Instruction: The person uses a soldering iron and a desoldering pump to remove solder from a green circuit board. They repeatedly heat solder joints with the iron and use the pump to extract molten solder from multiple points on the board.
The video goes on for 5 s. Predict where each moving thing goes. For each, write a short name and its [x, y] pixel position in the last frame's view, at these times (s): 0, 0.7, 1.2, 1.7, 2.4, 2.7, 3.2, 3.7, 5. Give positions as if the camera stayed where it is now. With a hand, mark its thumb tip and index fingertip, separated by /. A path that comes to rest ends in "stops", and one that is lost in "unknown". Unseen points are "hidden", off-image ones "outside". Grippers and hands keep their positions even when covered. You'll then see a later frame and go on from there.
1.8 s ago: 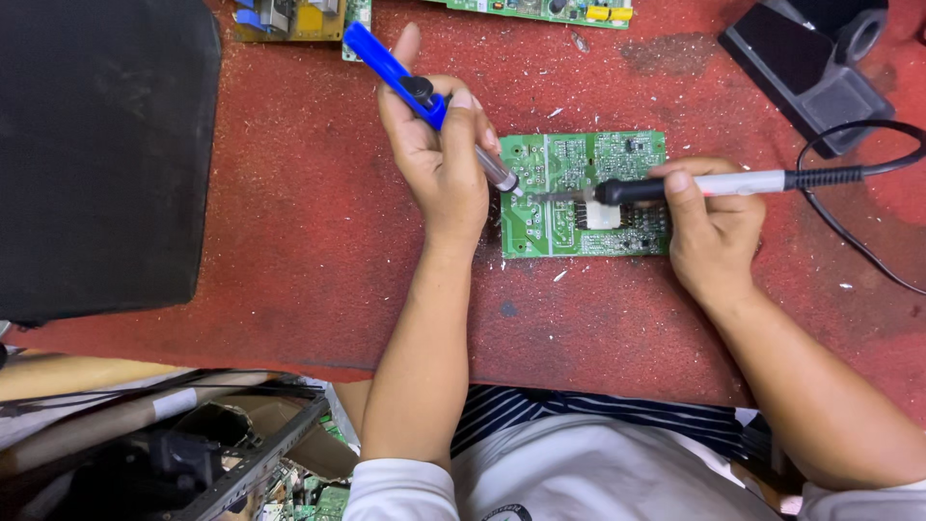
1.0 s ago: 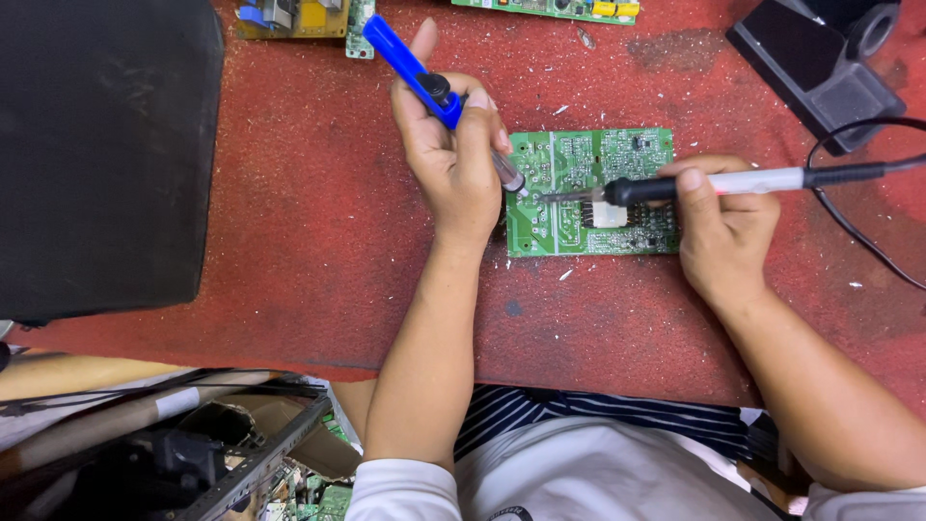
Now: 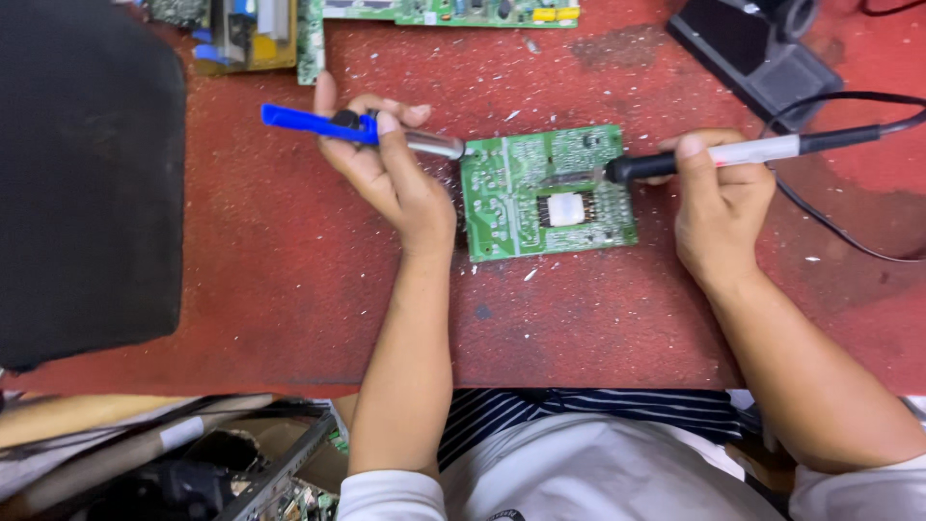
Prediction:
blue and silver desoldering pump: [368, 130] [373, 131] [416, 119] [384, 136] [438, 86] [417, 128] [418, 92] [431, 96] [443, 96]
soldering iron: [697, 159] [781, 132] [787, 123] [779, 124] [781, 121] [782, 113] [776, 111] [814, 107] [791, 110]
left hand: [382, 120]/[322, 87] [384, 119]/[324, 91] [434, 105]/[389, 63] [396, 125]/[339, 85] [467, 64]/[385, 21] [432, 105]/[369, 79] [430, 93]/[390, 54] [442, 95]/[413, 69] [452, 96]/[424, 71]
right hand: [690, 136]/[668, 148] [791, 96]/[746, 137] [806, 85]/[760, 123] [802, 85]/[752, 118] [798, 81]/[754, 119] [806, 78]/[760, 112] [789, 77]/[748, 114] [848, 67]/[799, 101] [799, 78]/[759, 121]

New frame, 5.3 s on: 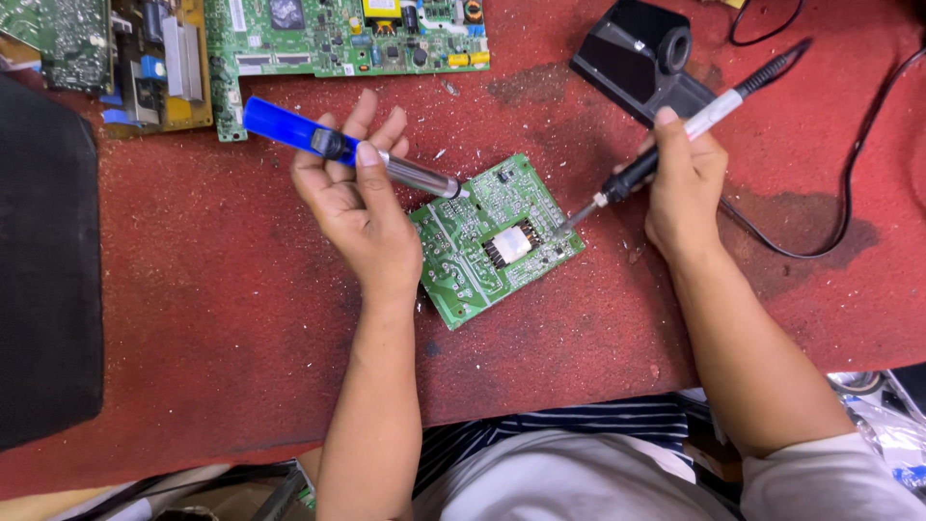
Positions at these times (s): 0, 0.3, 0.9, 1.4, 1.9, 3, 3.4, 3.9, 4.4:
blue and silver desoldering pump: [354, 152] [350, 153] [344, 153] [346, 152] [346, 151] [348, 151] [329, 152] [335, 155] [338, 154]
soldering iron: [674, 140] [677, 138] [708, 129] [681, 137] [686, 134] [672, 137] [620, 170] [605, 178] [605, 177]
left hand: [361, 151]/[333, 131] [357, 150]/[331, 129] [352, 152]/[326, 129] [355, 151]/[330, 130] [354, 151]/[329, 128] [357, 150]/[329, 129] [341, 146]/[310, 125] [349, 148]/[317, 126] [352, 148]/[318, 122]
right hand: [673, 109]/[654, 146] [674, 109]/[652, 148] [712, 97]/[684, 134] [674, 109]/[655, 147] [690, 101]/[664, 137] [670, 109]/[649, 151] [604, 148]/[591, 170] [590, 159]/[584, 174] [591, 158]/[583, 175]

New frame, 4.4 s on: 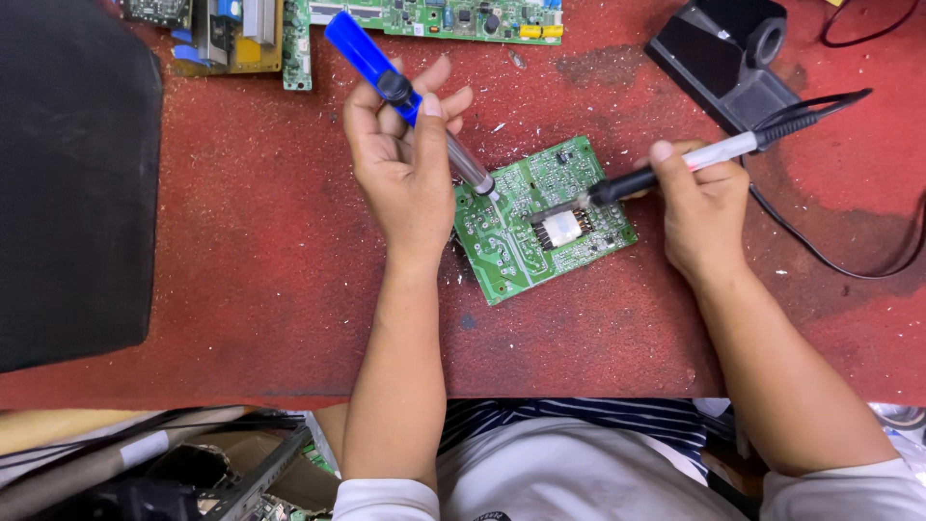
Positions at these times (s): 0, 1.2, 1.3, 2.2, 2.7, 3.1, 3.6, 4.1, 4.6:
blue and silver desoldering pump: [412, 107] [415, 108] [413, 106] [393, 106] [373, 109] [361, 109] [355, 111] stops
soldering iron: [671, 166] [721, 141] [724, 136] [705, 145] [693, 150] [666, 165] [662, 170] [662, 174] [641, 188]
left hand: [427, 102]/[397, 72] [427, 100]/[397, 75] [428, 100]/[395, 72] [403, 96]/[371, 76] [381, 97]/[345, 72] [365, 97]/[333, 74] [359, 97]/[323, 75] [358, 97]/[322, 75] [360, 96]/[329, 84]
right hand: [660, 145]/[647, 163] [720, 112]/[703, 142] [722, 105]/[705, 134] [694, 118]/[687, 140] [681, 128]/[671, 143] [649, 147]/[643, 154] [646, 159]/[652, 161] [646, 159]/[650, 164] [619, 176]/[623, 172]

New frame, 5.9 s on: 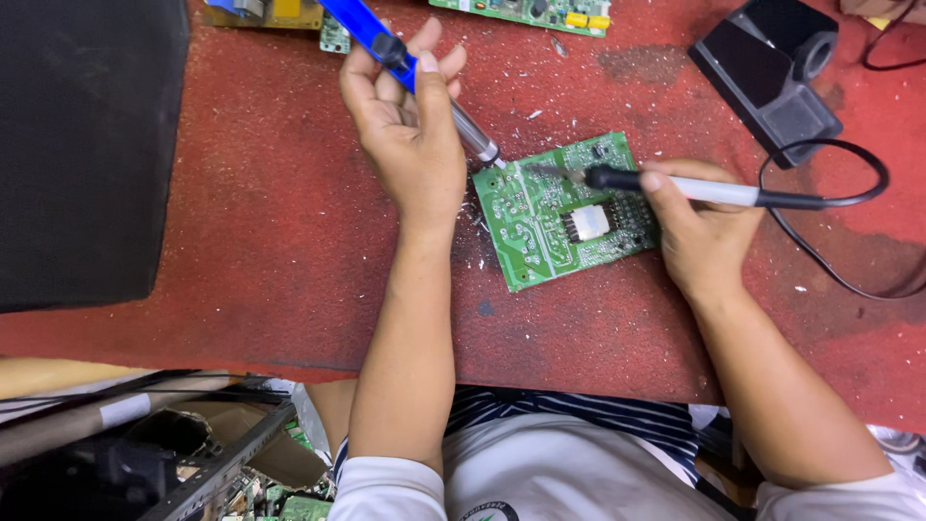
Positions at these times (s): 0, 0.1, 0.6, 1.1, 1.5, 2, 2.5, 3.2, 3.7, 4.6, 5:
soldering iron: [671, 187] [681, 186] [676, 181] [712, 170] [715, 173] [675, 193] [656, 205] [685, 193] [705, 193] [739, 173] [727, 174]
right hand: [648, 172]/[652, 167] [660, 169]/[663, 171] [660, 166]/[663, 167] [694, 150]/[700, 156] [698, 153]/[702, 158] [653, 178]/[657, 174] [635, 195]/[639, 189] [664, 177]/[666, 178] [690, 177]/[688, 181] [731, 147]/[725, 163] [720, 148]/[709, 167]

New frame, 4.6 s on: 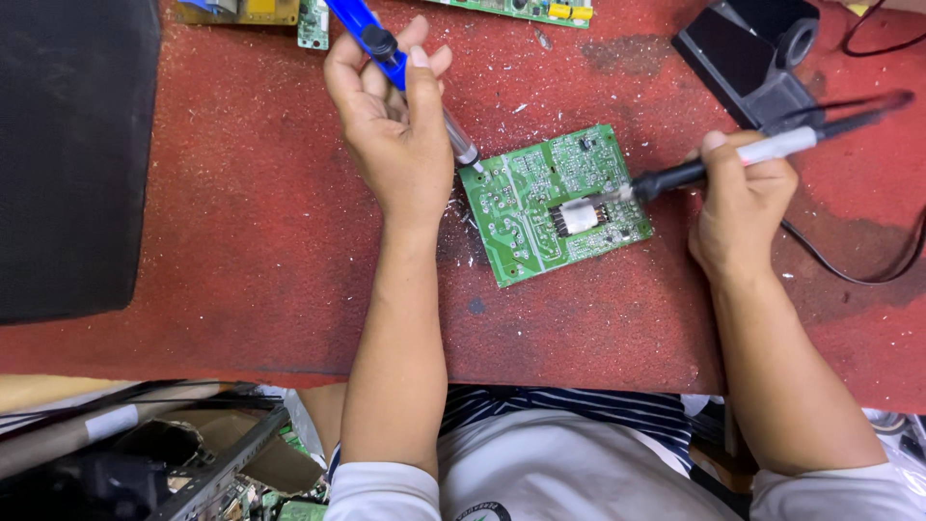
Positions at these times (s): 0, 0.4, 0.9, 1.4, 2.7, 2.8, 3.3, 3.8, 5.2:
soldering iron: [723, 162] [711, 163] [721, 152] [708, 163] [785, 140] [764, 146] [808, 136] [783, 144] [834, 134]
right hand: [715, 136]/[709, 153] [704, 138]/[694, 156] [712, 127]/[707, 144] [705, 136]/[701, 151] [785, 111]/[778, 136] [763, 117]/[760, 140] [810, 105]/[802, 128] [775, 117]/[770, 135] [828, 103]/[824, 145]

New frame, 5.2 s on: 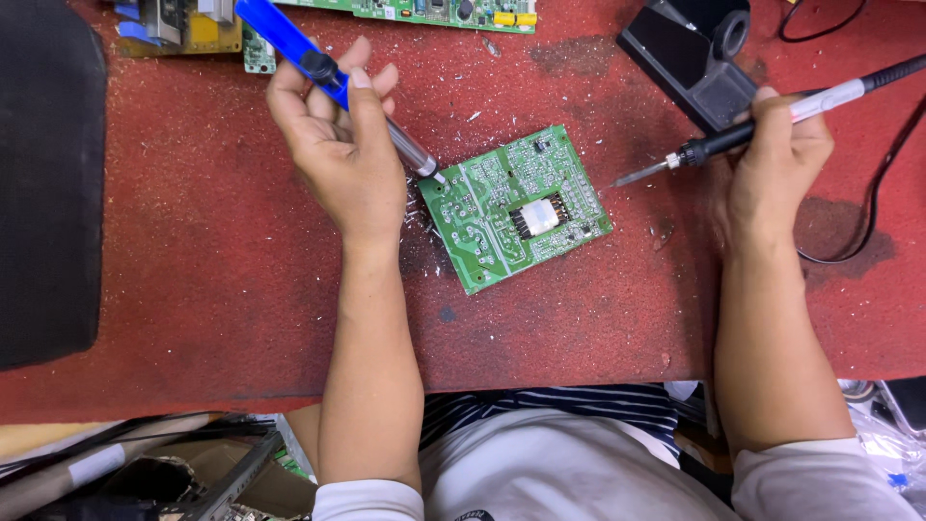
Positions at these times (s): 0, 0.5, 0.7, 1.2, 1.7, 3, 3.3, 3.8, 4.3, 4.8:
soldering iron: [773, 120] [744, 122] [743, 124] [754, 122] [739, 124] [737, 125] [747, 124] [733, 128] [743, 130] [727, 126]
right hand: [764, 91]/[764, 132] [738, 95]/[730, 121] [739, 95]/[728, 118] [757, 91]/[744, 119] [736, 94]/[726, 119] [738, 96]/[730, 119] [750, 94]/[739, 121] [730, 99]/[718, 119] [743, 99]/[733, 123] [721, 97]/[715, 123]

